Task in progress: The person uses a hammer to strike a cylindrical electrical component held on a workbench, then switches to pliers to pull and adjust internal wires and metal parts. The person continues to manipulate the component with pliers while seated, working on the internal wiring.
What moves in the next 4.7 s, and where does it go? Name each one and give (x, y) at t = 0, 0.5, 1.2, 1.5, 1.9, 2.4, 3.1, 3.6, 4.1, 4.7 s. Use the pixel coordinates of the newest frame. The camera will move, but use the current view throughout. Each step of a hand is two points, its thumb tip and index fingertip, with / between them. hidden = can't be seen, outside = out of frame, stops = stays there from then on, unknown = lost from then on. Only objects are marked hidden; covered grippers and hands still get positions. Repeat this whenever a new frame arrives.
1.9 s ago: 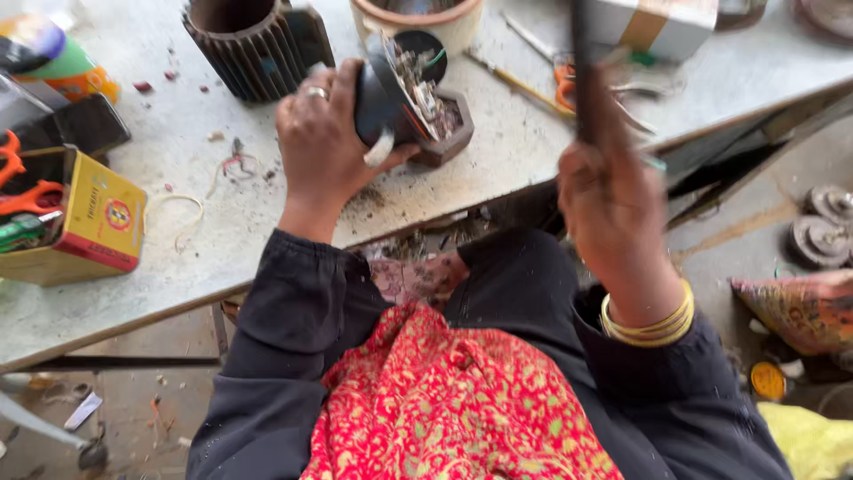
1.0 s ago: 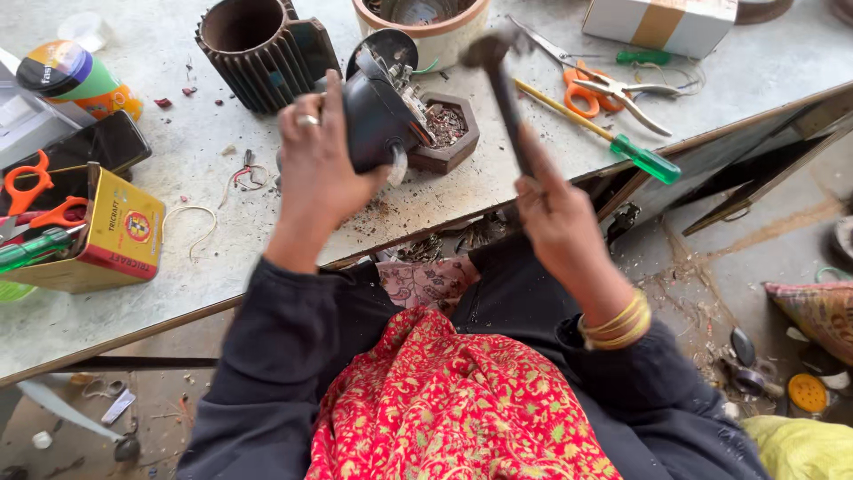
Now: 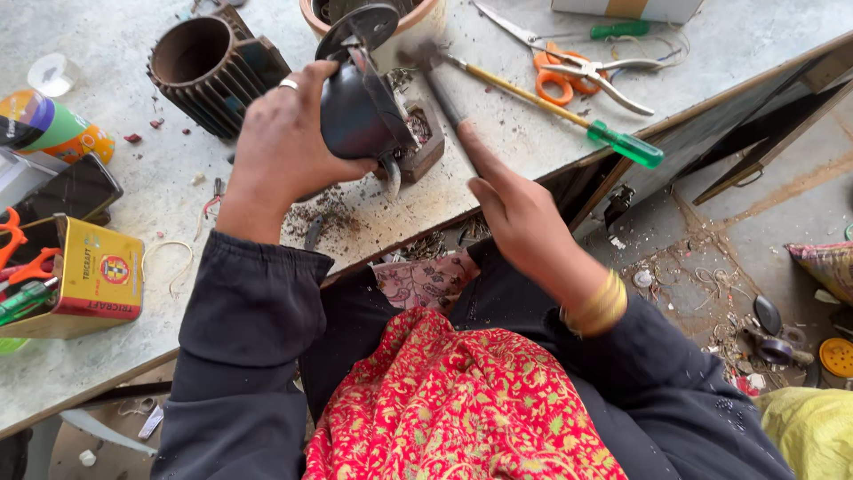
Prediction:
black cylindrical electrical component with lid: (360, 107) (360, 116) (362, 114) (351, 122) (353, 117) (352, 127) (346, 134) (349, 131) (345, 129) (349, 142)
hammer: (448, 104) (451, 110) (599, 91) (502, 76) (429, 76) (444, 98) (418, 126) (440, 97) (498, 99) (512, 133)
left hand: (369, 169)/(328, 71) (369, 170)/(327, 66) (369, 167)/(329, 76) (364, 180)/(317, 87) (361, 175)/(311, 90) (363, 176)/(316, 101) (364, 182)/(313, 103) (362, 184)/(311, 106) (373, 183)/(301, 103) (372, 191)/(318, 112)
right hand: (479, 184)/(480, 122) (471, 190)/(470, 126) (520, 182)/(537, 107) (512, 168)/(526, 99) (472, 188)/(470, 119) (466, 189)/(465, 126) (469, 214)/(457, 157) (481, 199)/(479, 138) (515, 177)/(522, 119) (546, 128)/(551, 103)

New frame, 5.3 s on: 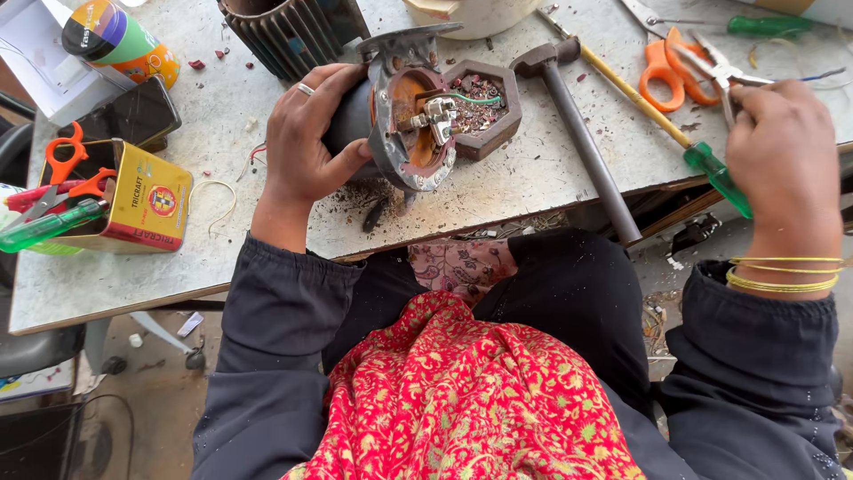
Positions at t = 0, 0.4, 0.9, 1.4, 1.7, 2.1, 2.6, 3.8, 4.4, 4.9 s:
black cylindrical electrical component with lid: (389, 123) (395, 121) (395, 135) (292, 156) (275, 188) (312, 216) (311, 229) (304, 241) (329, 247) (341, 244)
metal long-nose pliers: (722, 72) (730, 66) outside (665, 181) (478, 242) (335, 345) (333, 354) (351, 328) (368, 334) (354, 366)
left hand: (379, 146)/(357, 73) (355, 140)/(346, 72) (408, 91)/(398, 46) (223, 169)/(228, 117) (215, 228)/(185, 161) (280, 238)/(219, 196) (292, 230)/(217, 212) (296, 242)/(221, 218) (302, 238)/(242, 207) (300, 266)/(248, 208)
right hand: (752, 117)/(736, 99) (737, 101)/(747, 97) outside (665, 189)/(653, 173) (513, 269)/(492, 225) (425, 357)/(393, 329) (420, 354)/(398, 335) (417, 315)/(416, 320) (423, 333)/(431, 331) (421, 363)/(418, 344)

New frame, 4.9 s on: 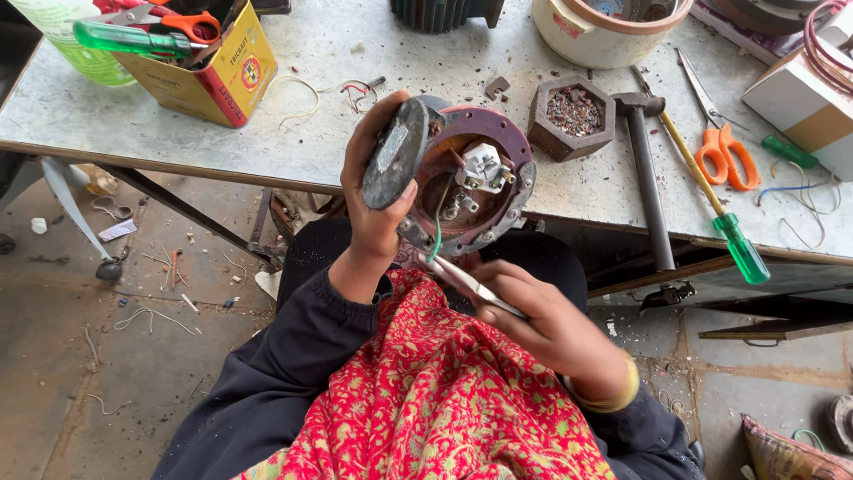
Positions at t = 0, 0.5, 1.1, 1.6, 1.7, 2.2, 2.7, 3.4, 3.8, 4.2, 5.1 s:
black cylindrical electrical component with lid: (456, 176) (449, 187) (443, 192) (426, 170) (426, 170) (435, 151) (462, 151) (458, 147) (341, 151) (493, 68) (371, 71)
metal long-nose pliers: (460, 280) (502, 256) (518, 262) (522, 259) (509, 255) (498, 246) (563, 243) (558, 268) (556, 309) (716, 343) (678, 295)
left hand: (407, 181)/(388, 105) (430, 178)/(397, 118) (394, 206)/(405, 124) (368, 170)/(367, 97) (369, 172)/(368, 97) (381, 155)/(374, 84) (419, 141)/(404, 75) (410, 139)/(395, 75) (337, 172)/(263, 159) (474, 97)/(458, 59) (423, 118)/(370, 17)
right hand: (481, 314)/(474, 300) (526, 283)/(487, 281) (543, 276)/(538, 313) (552, 280)/(502, 282) (529, 295)/(483, 282) (524, 316)/(495, 300) (514, 284)/(522, 247) (530, 314)/(534, 287) (528, 359)/(530, 326) (631, 383)/(651, 355) (615, 347)/(627, 327)

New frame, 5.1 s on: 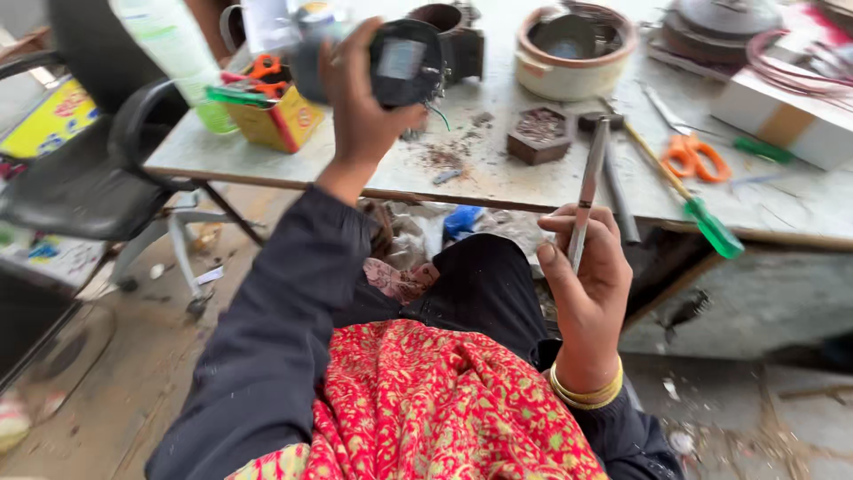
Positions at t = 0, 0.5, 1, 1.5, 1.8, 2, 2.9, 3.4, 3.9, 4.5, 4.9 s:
black cylindrical electrical component with lid: (380, 67) (301, 300) (317, 326) (350, 302) (373, 311) (377, 329) (434, 316) (417, 283) (391, 303) (372, 302) (353, 292)
metal long-nose pliers: (586, 197) (418, 218) (368, 238) (426, 271) (426, 324) (427, 352) (505, 434) (548, 432) (437, 394) (441, 369) (449, 336)
left hand: (420, 104)/(376, 29) (242, 264)/(254, 241) (278, 282)/(311, 272) (321, 257)/(356, 257) (360, 259)/(392, 262) (372, 276)/(409, 289) (429, 256)/(465, 276) (399, 226)/(432, 242) (386, 251)/(413, 261) (357, 252)/(391, 255) (339, 244)/(364, 239)
right hand: (544, 245)/(552, 228) (403, 276)/(407, 255) (347, 324)/(351, 294) (418, 316)/(411, 297) (428, 346)/(430, 337) (443, 395)/(443, 386) (501, 474)/(505, 467) (530, 471)/(534, 454) (452, 428)/(458, 419) (463, 402)/(465, 390) (474, 363)/(474, 351)

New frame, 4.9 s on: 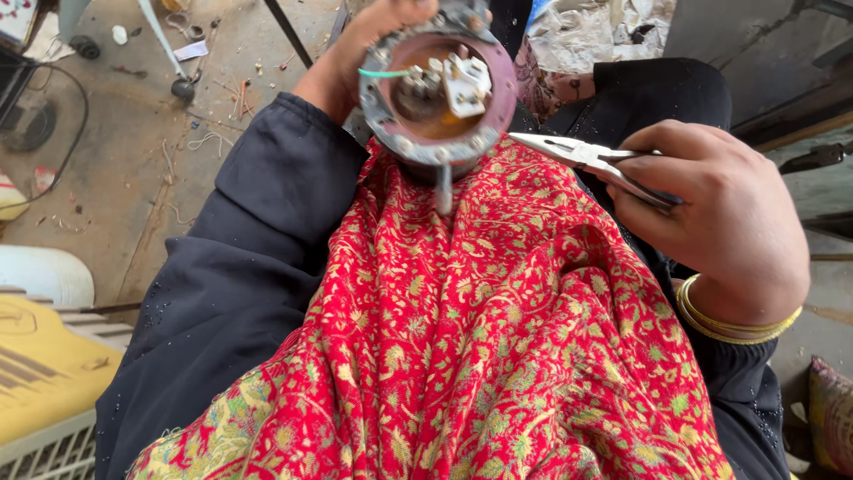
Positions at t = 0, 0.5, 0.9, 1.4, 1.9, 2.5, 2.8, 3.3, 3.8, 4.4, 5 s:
black cylindrical electrical component with lid: (437, 93) (372, 77) (377, 94) (392, 112) (409, 116) (437, 122) (430, 124) (442, 117) (449, 116) (446, 116) (452, 110)
metal long-nose pliers: (584, 155) (521, 139) (531, 70) (566, 5) (518, 20) (518, 134) (476, 131) (477, 101) (500, 118) (495, 119) (503, 106)
left hand: (429, 14)/(460, 16) (360, 23)/(391, 23) (340, 28)/(377, 32) (356, 42)/(385, 42) (381, 42)/(396, 49) (409, 52)/(430, 47) (403, 56)/(419, 58) (412, 55)/(426, 53) (438, 56)/(437, 24) (435, 56)/(441, 17) (431, 54)/(432, 16)
right hand: (614, 189)/(618, 175) (555, 168)/(555, 153) (553, 103)/(555, 89) (554, 65)/(561, 42) (555, 75)/(512, 38) (558, 166)/(540, 135) (518, 187)/(525, 147) (507, 163)/(506, 100) (525, 143)/(516, 99) (525, 149)/(505, 99) (539, 135)/(523, 90)

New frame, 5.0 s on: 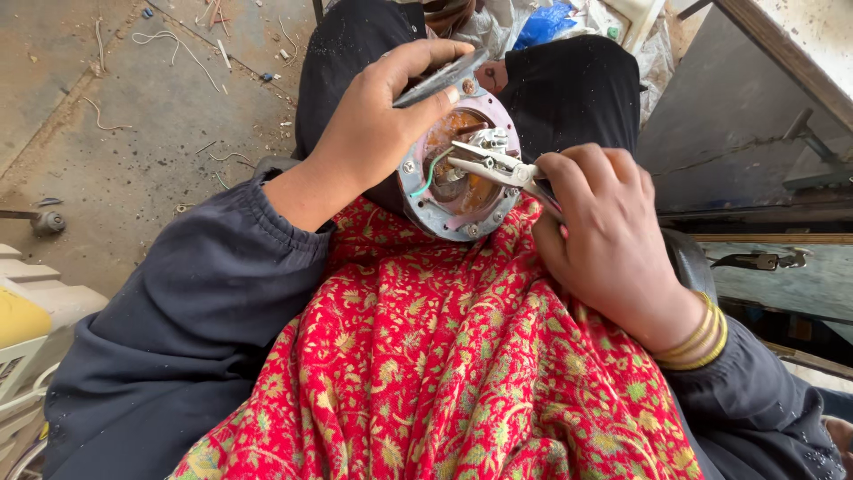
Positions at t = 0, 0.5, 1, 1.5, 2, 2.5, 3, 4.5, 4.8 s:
black cylindrical electrical component with lid: (458, 157) (446, 189) (434, 163) (452, 176) (469, 168) (468, 173) (456, 188) (475, 153) (484, 154)
metal long-nose pliers: (514, 173) (499, 197) (477, 169) (496, 195) (508, 213) (506, 205) (490, 206) (537, 208) (530, 217)
left hand: (453, 93)/(465, 48) (459, 124)/(490, 81) (435, 100)/(455, 62) (449, 123)/(474, 74) (477, 138)/(496, 79) (481, 132)/(499, 83) (477, 134)/(507, 91) (479, 84)/(454, 43) (501, 119)/(456, 59)
right hand: (542, 214)/(541, 166) (522, 183)/(522, 167) (523, 176)/(523, 156) (530, 202)/(529, 166) (534, 232)/(542, 178) (532, 206)/(539, 186) (546, 139)/(554, 148) (541, 264)/(536, 225) (544, 272)/(533, 227)

